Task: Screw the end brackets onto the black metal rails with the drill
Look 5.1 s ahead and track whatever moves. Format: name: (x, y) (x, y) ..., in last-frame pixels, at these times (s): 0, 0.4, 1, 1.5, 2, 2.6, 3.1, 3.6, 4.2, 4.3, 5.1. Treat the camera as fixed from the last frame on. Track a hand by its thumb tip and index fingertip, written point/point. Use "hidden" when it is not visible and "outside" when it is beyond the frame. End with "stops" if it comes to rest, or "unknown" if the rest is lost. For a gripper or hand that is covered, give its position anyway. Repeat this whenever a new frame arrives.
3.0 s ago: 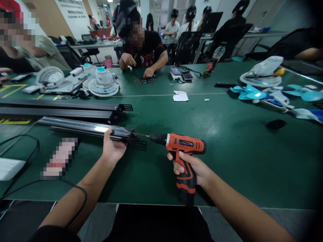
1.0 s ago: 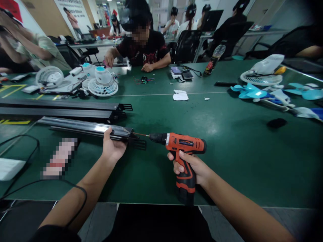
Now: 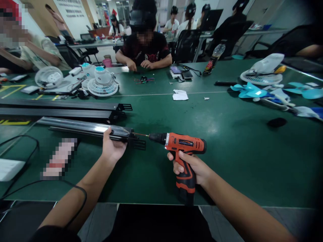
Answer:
orange and black cordless drill: (184, 149) (184, 149) (183, 149) (184, 149) (186, 146) (185, 142) (185, 143) (184, 145) stops
left hand: (111, 128)/(118, 127) (111, 128)/(117, 126) (111, 128)/(117, 126) (111, 128)/(118, 126) (110, 127)/(118, 126) (99, 128)/(116, 125) (94, 127)/(114, 122) (97, 127)/(114, 123) (98, 126)/(114, 122) (97, 126)/(114, 122) (103, 127)/(115, 124)
right hand: (178, 151)/(171, 159) (178, 151)/(170, 159) (178, 151)/(169, 158) (178, 150)/(169, 157) (179, 147)/(170, 154) (180, 144)/(172, 146) (185, 146)/(171, 146) (183, 146)/(171, 149) (183, 149)/(171, 152) stops

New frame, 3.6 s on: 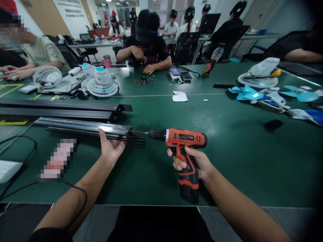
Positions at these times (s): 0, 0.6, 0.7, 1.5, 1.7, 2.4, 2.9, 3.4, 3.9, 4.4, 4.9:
left hand: (97, 127)/(114, 123) (98, 126)/(114, 123) (97, 127)/(114, 123) (103, 127)/(116, 125) stops

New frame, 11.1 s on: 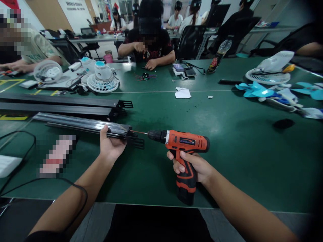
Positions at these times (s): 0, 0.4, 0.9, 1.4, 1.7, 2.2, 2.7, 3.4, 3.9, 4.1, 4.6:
right hand: (180, 152)/(172, 156) (180, 153)/(172, 157) (179, 152)/(172, 158) (180, 152)/(173, 158) (180, 152)/(172, 158) (181, 152)/(173, 158) (179, 152)/(172, 158) (179, 152)/(173, 157) (179, 151)/(170, 157) (177, 153)/(172, 160) (174, 156)/(167, 151)

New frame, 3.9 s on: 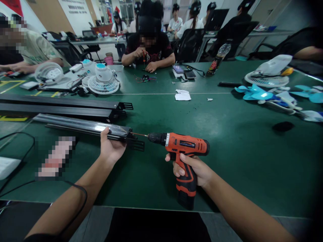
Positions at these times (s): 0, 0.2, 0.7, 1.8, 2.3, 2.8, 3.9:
right hand: (179, 154)/(170, 160) (177, 156)/(172, 163) (174, 158)/(167, 154) (176, 160)/(170, 162) (177, 158)/(170, 162) stops

